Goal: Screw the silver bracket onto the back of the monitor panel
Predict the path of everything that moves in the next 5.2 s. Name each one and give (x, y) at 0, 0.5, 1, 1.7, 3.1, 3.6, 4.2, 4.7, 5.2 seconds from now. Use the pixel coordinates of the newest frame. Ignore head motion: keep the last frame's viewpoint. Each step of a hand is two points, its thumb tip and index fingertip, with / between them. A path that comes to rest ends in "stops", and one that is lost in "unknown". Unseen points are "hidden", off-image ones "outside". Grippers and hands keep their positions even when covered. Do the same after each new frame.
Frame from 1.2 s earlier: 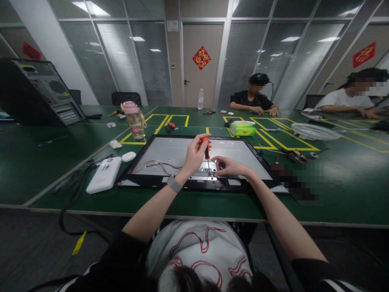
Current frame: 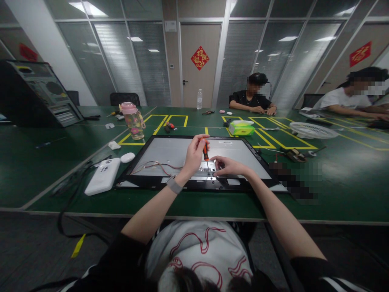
left hand: (205, 138)/(209, 138) (211, 143)/(210, 142) (213, 144)/(213, 141) (204, 139)/(210, 138) (206, 139)/(208, 137) (207, 140)/(210, 139) (211, 141)/(216, 141) (206, 144)/(209, 143) (206, 146)/(211, 137)

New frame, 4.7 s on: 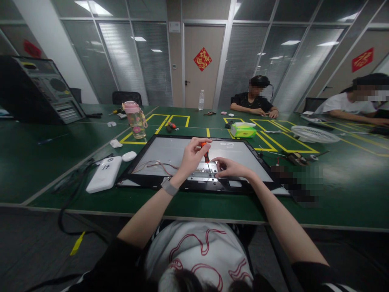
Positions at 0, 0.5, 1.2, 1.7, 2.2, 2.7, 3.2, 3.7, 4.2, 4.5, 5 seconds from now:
left hand: (209, 145)/(211, 144) (208, 147)/(213, 138) (206, 144)/(208, 142) (205, 144)/(209, 141) (207, 146)/(209, 141) (203, 143)/(208, 141) (208, 147)/(208, 141) (204, 143)/(207, 139) (203, 143)/(208, 135) stops

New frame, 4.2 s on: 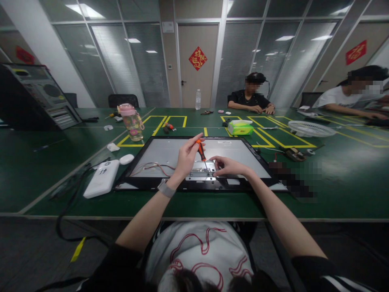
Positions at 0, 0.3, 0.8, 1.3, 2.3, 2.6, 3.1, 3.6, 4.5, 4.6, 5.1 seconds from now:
orange and black screwdriver: (202, 156) (202, 156) (204, 156) (202, 157) (203, 156) (203, 156) (205, 156) (205, 157) (190, 154) stops
left hand: (199, 143)/(204, 135) (200, 143)/(204, 136) (204, 147)/(206, 136) (204, 147)/(204, 138) (201, 147)/(206, 135) (204, 148)/(207, 138) (205, 148)/(208, 139) (205, 147)/(207, 140) (194, 143)/(193, 135) stops

